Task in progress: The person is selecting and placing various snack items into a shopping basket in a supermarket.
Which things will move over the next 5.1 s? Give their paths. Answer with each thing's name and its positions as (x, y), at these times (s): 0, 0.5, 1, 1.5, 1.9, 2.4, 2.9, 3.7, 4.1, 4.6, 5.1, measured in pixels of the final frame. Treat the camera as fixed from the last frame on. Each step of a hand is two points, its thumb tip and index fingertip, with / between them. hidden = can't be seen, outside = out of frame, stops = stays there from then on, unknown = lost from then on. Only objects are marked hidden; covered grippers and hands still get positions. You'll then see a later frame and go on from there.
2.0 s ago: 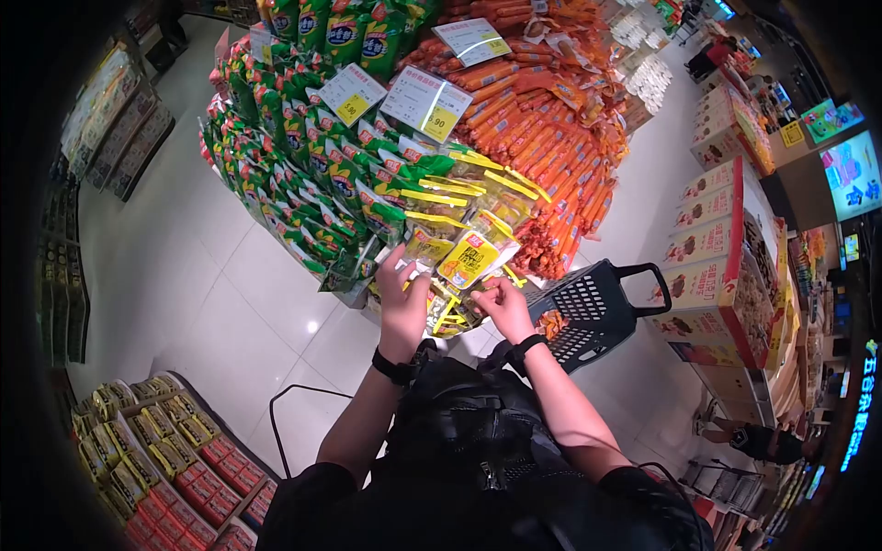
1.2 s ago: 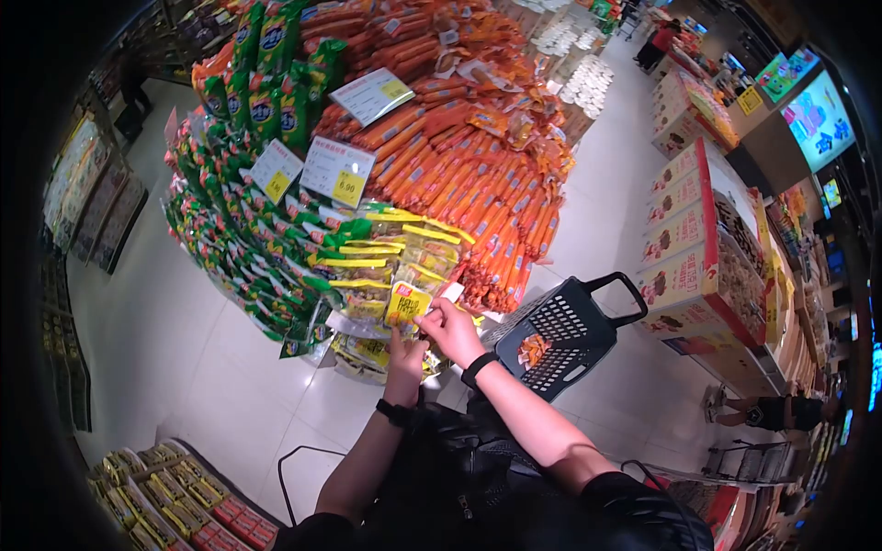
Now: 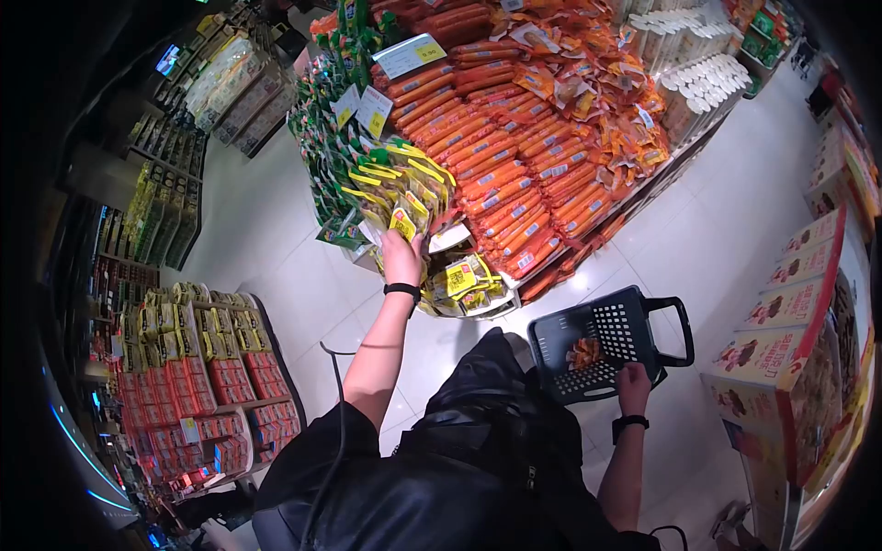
clear snack pack with yellow label: (407, 218) (415, 223) (424, 218) (433, 218) (435, 222) (428, 231) (422, 230) (412, 234) stops
dark plastic shopping basket: (595, 346) (583, 339) (529, 313) (529, 313) (529, 313) (529, 313) (529, 313) (581, 321) (607, 341) (633, 346) (653, 353)
left hand: (419, 241)/(400, 236) (424, 241)/(387, 233) (421, 243)/(388, 229) (422, 239)/(389, 216) (420, 246)/(392, 218) (419, 263)/(406, 254) (406, 257)/(400, 249) (463, 285)/(463, 275) (559, 336)/(560, 330) (630, 363)/(633, 351) (658, 358)/(661, 347)
right hand: (625, 370)/(626, 367) (535, 306)/(536, 303) (402, 204)/(416, 185) (403, 199)/(422, 195) (408, 204)/(423, 198) (412, 222)/(419, 214) (407, 214)/(415, 206) (657, 273)/(663, 271) (691, 328)/(702, 328) (711, 384)/(707, 393) (679, 437)/(677, 439)

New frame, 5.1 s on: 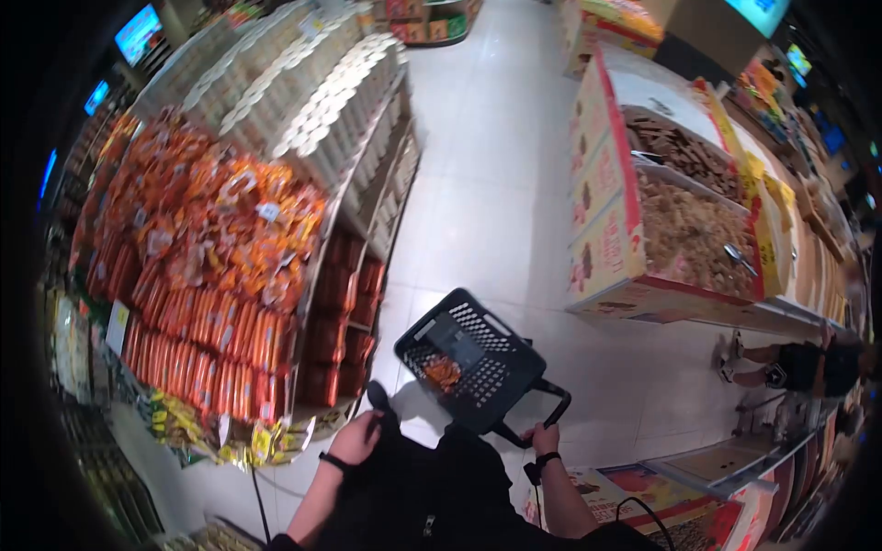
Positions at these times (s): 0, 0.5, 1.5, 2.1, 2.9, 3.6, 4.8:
dark plastic shopping basket: (469, 361) (433, 326) (422, 297) (419, 274) stops
mesh bag of orange snack packets: hidden hidden hidden (184, 250) (175, 254) (153, 250) (154, 232)
left hand: (378, 430)/(379, 415) (295, 394)/(299, 382) (298, 357)/(298, 344) (277, 344)/(273, 332) (220, 317)/(223, 307) (195, 280)/(195, 273) (186, 272)/(189, 268)
right hand: (538, 423)/(540, 424) (456, 387)/(455, 385) (413, 340)/(420, 339) (295, 253)/(296, 250) (175, 244)/(156, 231) (140, 226)/(136, 227) (140, 184)/(133, 188)

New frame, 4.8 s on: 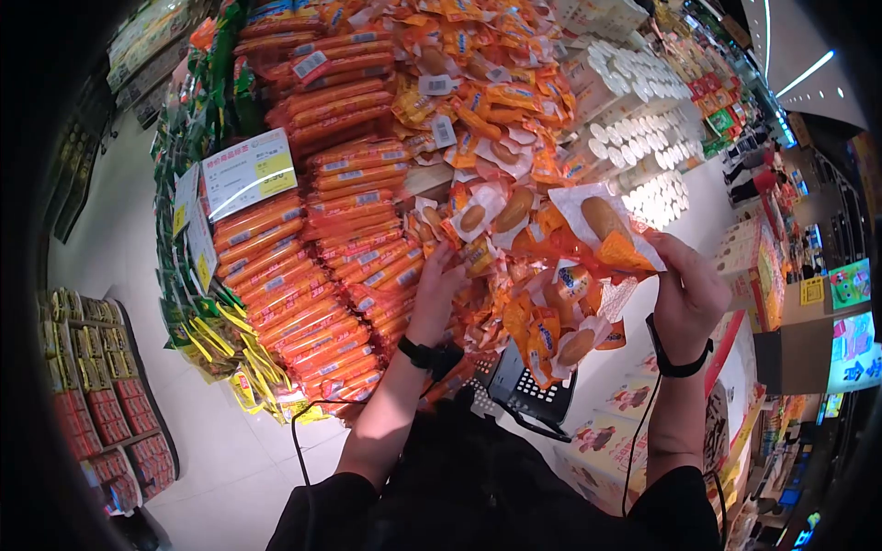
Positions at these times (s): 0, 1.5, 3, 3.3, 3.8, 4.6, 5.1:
mesh bag of orange snack packets: (572, 282) (524, 358) (511, 362) stops
mesh bag of orange snack packets: hidden hidden (494, 165) (481, 175) (618, 196) (528, 369) (526, 360)
left hand: (460, 268)/(446, 243) (530, 415)/(527, 406) (453, 336)/(448, 310) (441, 343)/(444, 310) (467, 349)/(472, 317) (499, 428)/(498, 417) (508, 423)/(505, 413)
right hand: (664, 253)/(659, 240) (539, 373)/(537, 373) (474, 214)/(438, 187) (489, 170)/(465, 140) (666, 212)/(670, 178) (545, 376)/(550, 368) (543, 378)/(542, 378)

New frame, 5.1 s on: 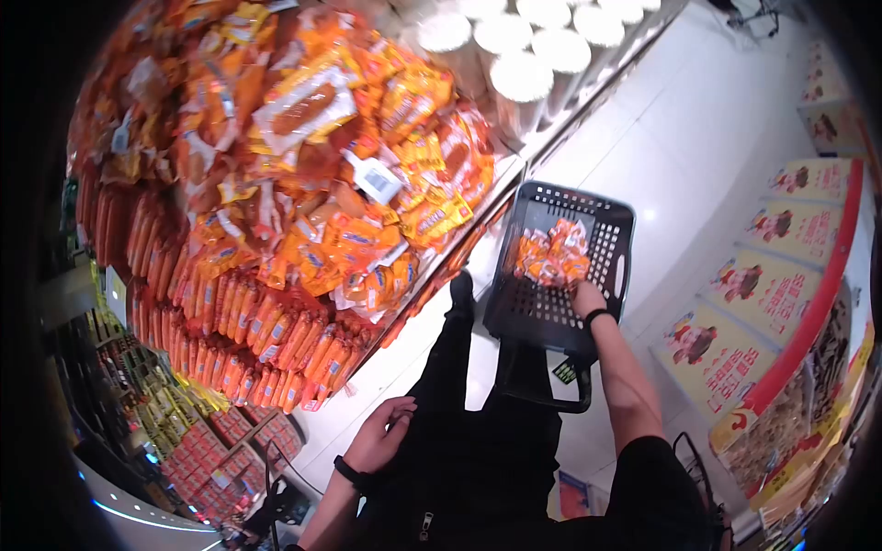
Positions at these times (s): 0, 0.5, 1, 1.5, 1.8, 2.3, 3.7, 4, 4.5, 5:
dark plastic shopping basket: (561, 271) (561, 271) (561, 271) (561, 271) (561, 271) (561, 271) (561, 271) (555, 289) (527, 330) (485, 405)
mesh bag of orange snack packets: (296, 99) (296, 99) (287, 101) (278, 104) (227, 83) (112, 138) (564, 255) (544, 283) hidden hidden
left hand: (407, 421)/(410, 403) (339, 404)/(337, 377) (278, 399)/(276, 374) (260, 401)/(258, 374) (267, 398)/(262, 370) (285, 390)/(281, 359) (454, 436)/(454, 416) (419, 456)/(419, 438) (423, 496)/(421, 488) (422, 503)/(421, 496)
right hand: (571, 291)/(573, 289) (241, 266)/(215, 228) (204, 155)/(172, 173) (167, 137)/(154, 152) (100, 138)/(85, 160) unknown

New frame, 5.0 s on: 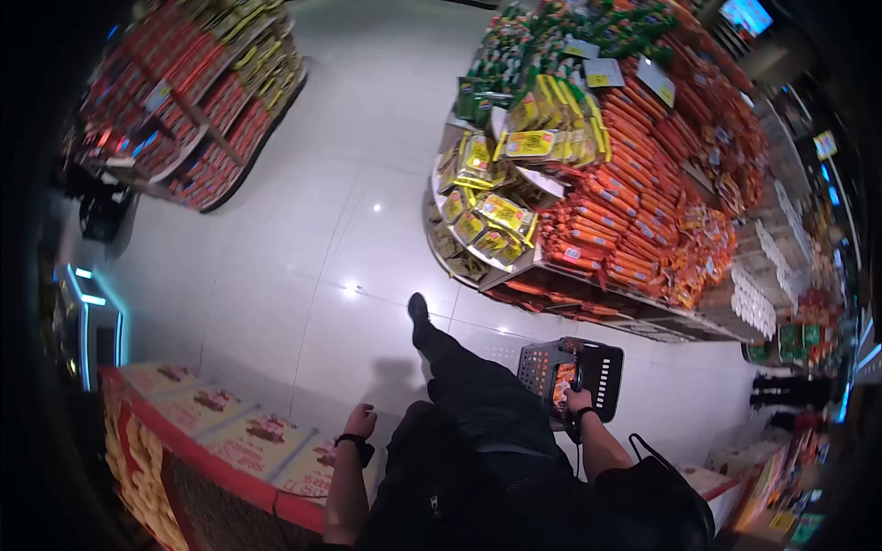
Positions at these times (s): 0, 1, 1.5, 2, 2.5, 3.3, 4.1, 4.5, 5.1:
dark plastic shopping basket: (576, 382) (467, 327) (412, 314) (402, 314) (454, 354) (554, 375) (614, 386) (624, 381) (615, 382)
left hand: (373, 415)/(370, 407) (268, 235)/(273, 237) (225, 195)/(228, 199) (242, 198)/(245, 202) (282, 189)/(284, 192) (454, 260)/(458, 261) (650, 313)/(650, 313) (670, 325)/(669, 322) (669, 243)/(668, 243)
right hand: (565, 391)/(569, 394) (406, 328)/(414, 340) (357, 289)/(365, 299) (341, 287)/(346, 303) (393, 327)/(395, 339) (532, 377)/(530, 384) (624, 390)/(624, 395) (638, 381)/(641, 380) (703, 203)/(716, 207)

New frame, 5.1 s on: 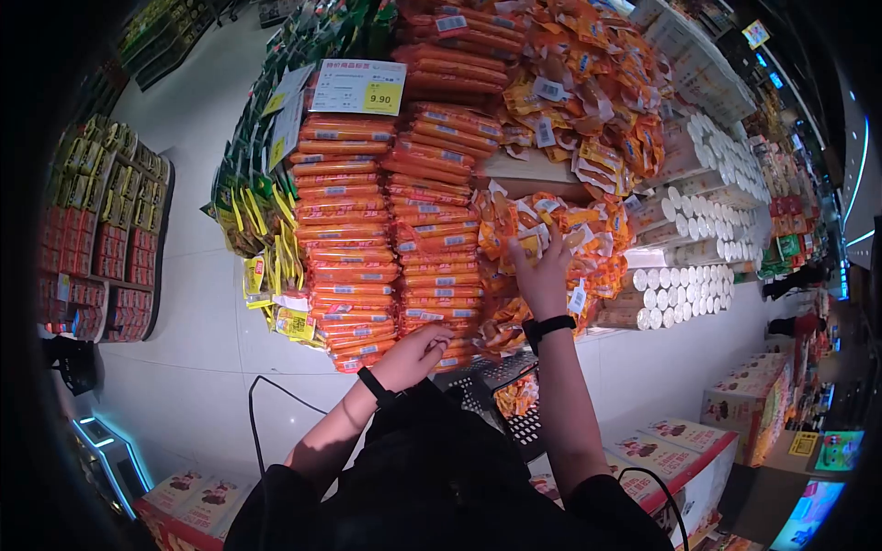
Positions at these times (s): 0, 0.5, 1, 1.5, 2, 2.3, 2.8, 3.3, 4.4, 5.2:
dark plastic shopping basket: (517, 405) (517, 405) (517, 405) (517, 405) (517, 405) (517, 405) (517, 405) (554, 404) (454, 441) (307, 422)
mesh bag of orange snack packets: (524, 234) (520, 222) (538, 217) (579, 190) (619, 388) (571, 422) (545, 400) (566, 400) hidden hidden
left hand: (444, 347)/(451, 337) (418, 333)/(426, 324) (429, 337)/(437, 324) (440, 281)/(442, 257) (499, 360)/(508, 351) (520, 411)/(524, 404) (425, 447)/(421, 438) (407, 470)/(404, 462) (307, 516)/(307, 510) (192, 456)/(196, 454)
right hand: (512, 246)/(555, 228) (509, 224)/(527, 215) (544, 206)/(559, 200) (621, 192)/(623, 189) (645, 399)/(646, 398) (585, 427)/(585, 427) (552, 412)/(549, 413) (536, 440)/(527, 448) (437, 464)/(451, 462) (287, 427)/(302, 433)

